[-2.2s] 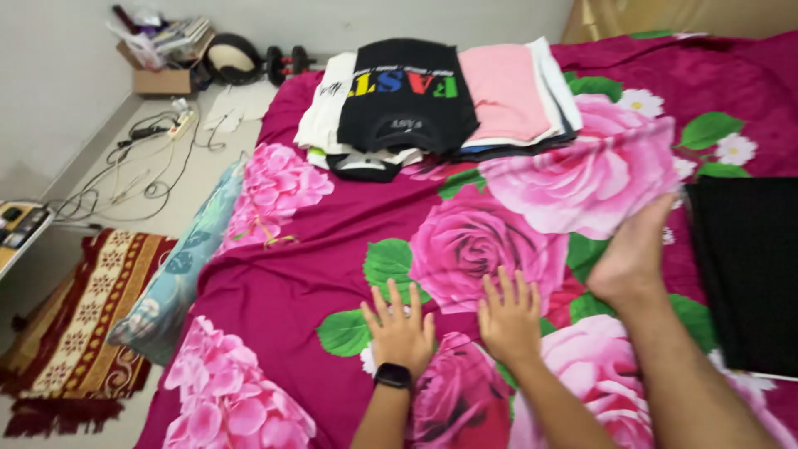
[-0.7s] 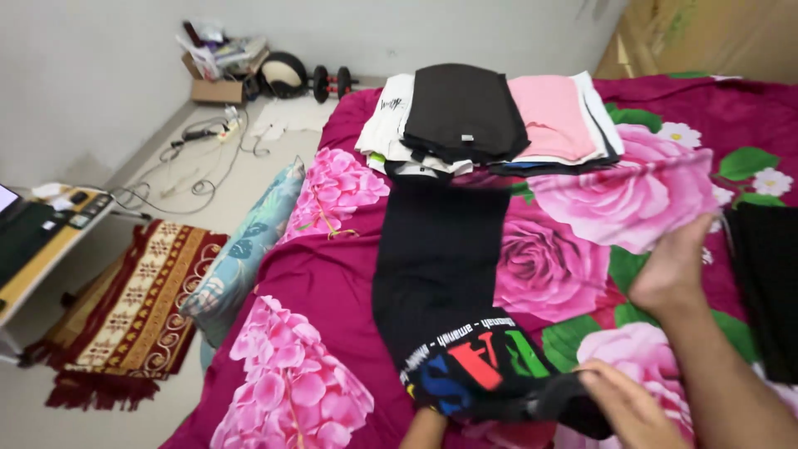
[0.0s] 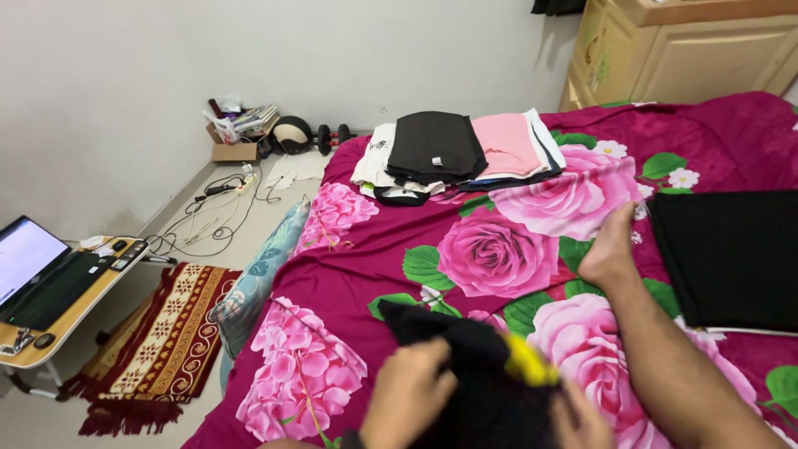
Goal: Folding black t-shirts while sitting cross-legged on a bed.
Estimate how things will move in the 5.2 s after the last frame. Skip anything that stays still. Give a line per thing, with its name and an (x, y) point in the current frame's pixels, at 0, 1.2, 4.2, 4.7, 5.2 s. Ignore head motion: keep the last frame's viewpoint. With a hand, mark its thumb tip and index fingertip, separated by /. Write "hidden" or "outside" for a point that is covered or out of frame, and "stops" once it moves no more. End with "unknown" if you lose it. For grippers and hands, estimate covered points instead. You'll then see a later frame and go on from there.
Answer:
black long-sleeved shirt with colorful FAST print: (486, 380) (558, 390) (509, 237) (487, 354) outside
left hand: (451, 380)/(439, 370) (416, 358)/(422, 334) (222, 175)/(231, 163) (233, 386)/(252, 364) outside
right hand: (628, 183)/(570, 175) (608, 261)/(607, 244) unknown

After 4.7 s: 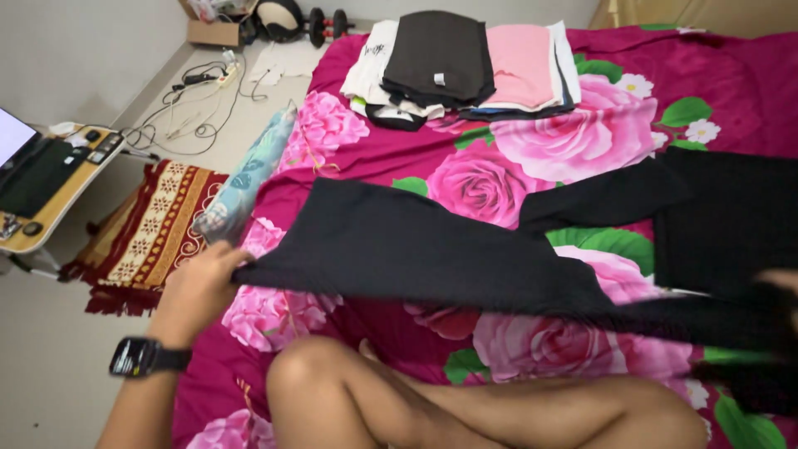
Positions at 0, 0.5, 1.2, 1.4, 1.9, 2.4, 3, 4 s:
black long-sleeved shirt with colorful FAST print: (461, 264) (450, 350) (444, 309) (450, 300) (479, 260) (484, 249) (482, 256) (459, 273)
left hand: (234, 276)/(250, 259) (154, 416)/(192, 367) (306, 241)/(296, 240) (306, 213)/(299, 212) (337, 157)/(334, 157) (347, 128)/(339, 122) (323, 287)/(307, 298) (335, 286)/(339, 271)

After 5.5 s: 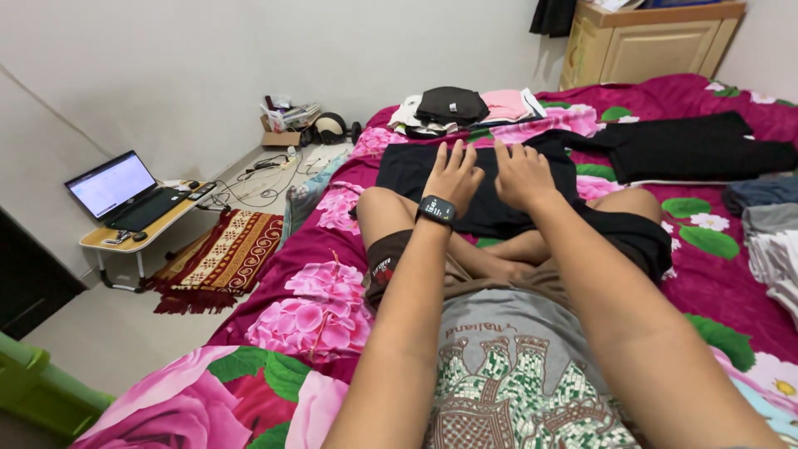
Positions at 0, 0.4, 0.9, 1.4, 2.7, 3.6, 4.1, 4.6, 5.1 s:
left hand: (471, 179)/(472, 170) (479, 187)/(483, 173) (482, 179)/(482, 162) (503, 173)/(498, 159) (509, 137)/(501, 122) (521, 171)/(520, 213) (496, 179)/(506, 187) (485, 159)/(497, 161) (481, 199)/(481, 202)
right hand: (500, 177)/(500, 140) (478, 137)/(479, 152) (463, 136)/(462, 156) (490, 126)/(486, 147) (529, 97)/(514, 111) (543, 132)/(516, 145) (532, 145)/(511, 146) (492, 172)/(492, 168) (472, 211)/(473, 209)

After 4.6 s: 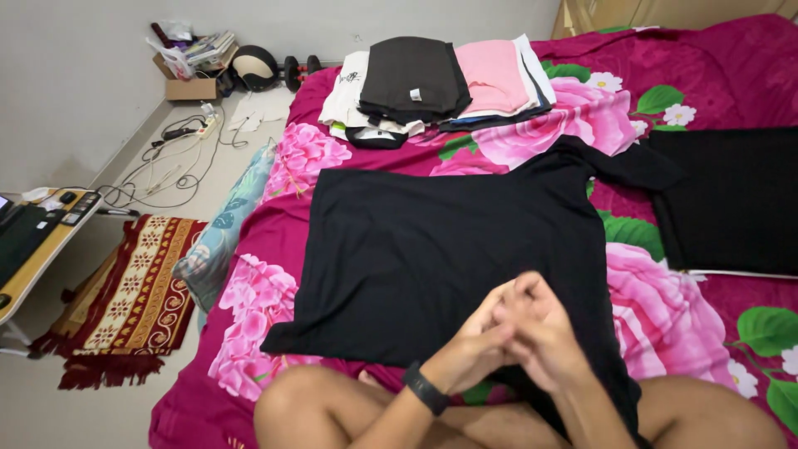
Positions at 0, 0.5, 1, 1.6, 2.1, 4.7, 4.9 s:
left hand: (507, 321)/(522, 287) (491, 313)/(490, 310) (501, 309)/(500, 308) (504, 356)/(504, 366) (523, 362)/(525, 360) outside outside
right hand: (513, 301)/(513, 289) (475, 316)/(477, 319) (480, 295)/(479, 318) (511, 314)/(508, 316) (515, 312)/(494, 362) outside (600, 353)/(546, 331)

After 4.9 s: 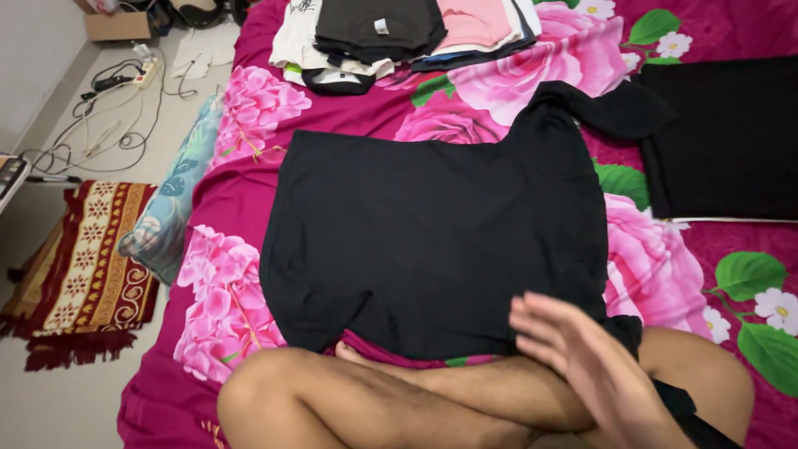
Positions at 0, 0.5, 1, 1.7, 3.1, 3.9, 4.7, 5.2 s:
black long-sleeved shirt with colorful FAST print: (443, 243) (443, 243) (443, 243) (445, 252) (452, 246) (446, 251) (446, 266) (446, 266)
left hand: outside (440, 429)/(434, 419) unknown
right hand: (585, 326)/(529, 304) (503, 243)/(499, 231) (503, 241)/(504, 234) (587, 160)/(600, 158) (529, 281)/(528, 241) (667, 355)/(651, 328) (431, 225)/(439, 192) (552, 201)/(563, 172)

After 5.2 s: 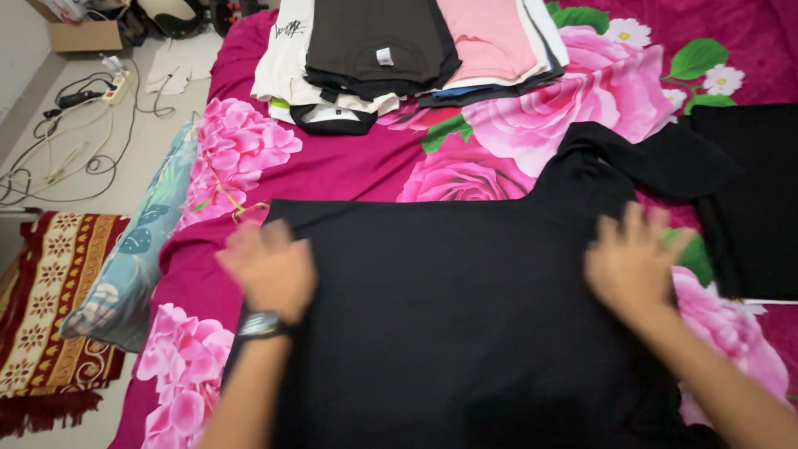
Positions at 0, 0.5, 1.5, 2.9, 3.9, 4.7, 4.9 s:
black long-sleeved shirt with colorful FAST print: (455, 324) (455, 324) (455, 324) (455, 324) (466, 329) (480, 344) (475, 359)
left hand: (311, 249)/(288, 225) (320, 229)/(296, 201) (373, 266)/(361, 234) (378, 271)/(355, 244) (305, 230)/(299, 207) (272, 257)/(272, 251) (266, 279)/(271, 274)
right hand: (585, 255)/(599, 221) (590, 230)/(607, 201) (526, 263)/(537, 228) (539, 263)/(563, 232) (600, 208)/(623, 187) (681, 232)/(685, 233) (671, 266)/(680, 269)

